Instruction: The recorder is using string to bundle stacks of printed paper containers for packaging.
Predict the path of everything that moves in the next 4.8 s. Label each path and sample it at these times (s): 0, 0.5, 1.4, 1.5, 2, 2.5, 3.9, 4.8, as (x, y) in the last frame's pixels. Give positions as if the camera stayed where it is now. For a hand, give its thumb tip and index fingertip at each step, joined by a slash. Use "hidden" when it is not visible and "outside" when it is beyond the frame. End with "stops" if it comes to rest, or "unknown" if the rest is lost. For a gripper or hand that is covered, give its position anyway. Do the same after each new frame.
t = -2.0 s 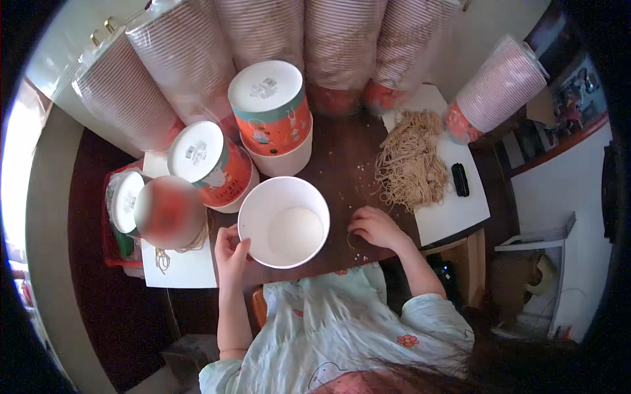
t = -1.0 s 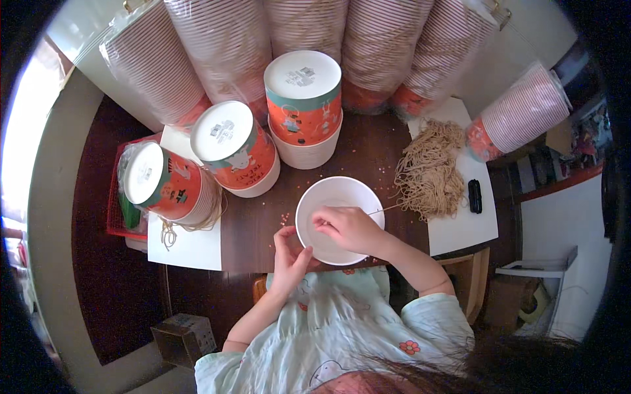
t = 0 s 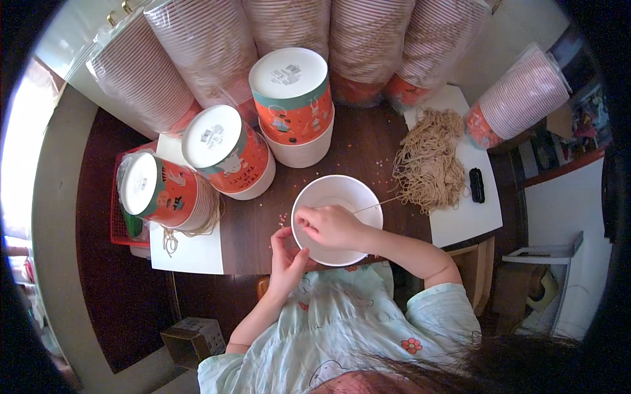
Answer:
piece of tan string: (365, 209) (363, 208) (361, 211) (313, 231) (311, 226) (307, 227) (300, 231) (298, 225)
left hand: (306, 249)/(292, 229) (296, 241)/(296, 228) (274, 246)/(277, 244) (260, 242)/(263, 243) (288, 234)/(288, 223) (292, 231)/(293, 226) (284, 227)/(282, 226) (282, 227)/(279, 223)
right hand: (306, 226)/(303, 220) (304, 228)/(301, 222) (312, 234)/(307, 223) (317, 234)/(313, 224) (306, 233)/(305, 228) (307, 228)/(301, 221) (302, 250)/(302, 245) (294, 235)/(290, 217)

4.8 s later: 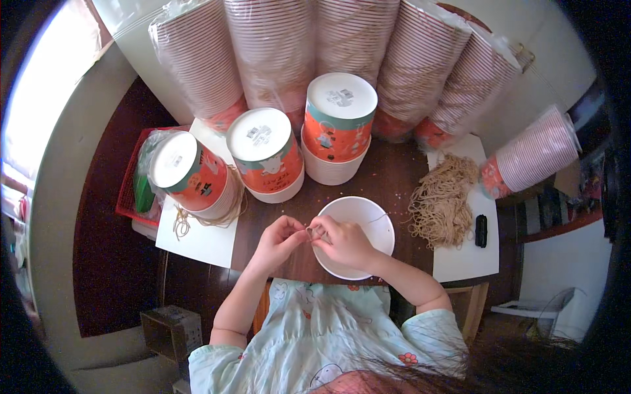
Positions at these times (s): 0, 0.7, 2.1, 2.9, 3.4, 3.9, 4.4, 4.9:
left hand: (304, 234)/(301, 230) (302, 247)/(301, 241) (306, 243)/(311, 244) (309, 243)/(309, 242) (308, 247)/(306, 244) (316, 241)/(314, 239) (313, 239)/(313, 236) (313, 243)/(309, 236)
right hand: (313, 243)/(315, 226) (315, 242)/(318, 223) (319, 250)/(315, 240) (321, 237)/(322, 235) stops

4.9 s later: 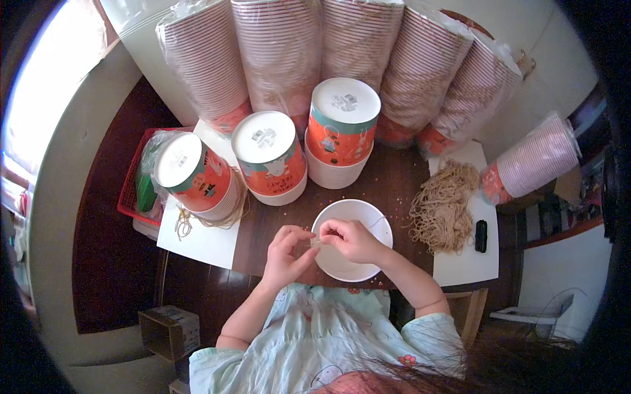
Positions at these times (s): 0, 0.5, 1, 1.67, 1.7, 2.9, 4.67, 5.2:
orange printed paper bucket with white interior: (352, 240) (352, 240) (352, 240) (352, 240) (352, 240) (358, 245) (377, 223) (376, 223)
piece of tan string: (324, 239) (320, 239) (321, 245) (327, 247) (327, 247) (414, 270) (390, 236) (389, 236)
left hand: (315, 246)/(311, 239) (307, 244)/(304, 240) (309, 251)/(304, 242) (303, 249)/(304, 246) (303, 249)/(304, 246) (360, 215)/(369, 207) (336, 234)/(331, 232) (336, 235)/(331, 231)
right hand: (323, 239)/(325, 238) (316, 234)/(323, 222) (321, 242)/(329, 233) (325, 243)/(336, 237) (326, 244)/(337, 238) (470, 292)/(455, 287) (348, 221)/(347, 219) (347, 222)/(346, 221)

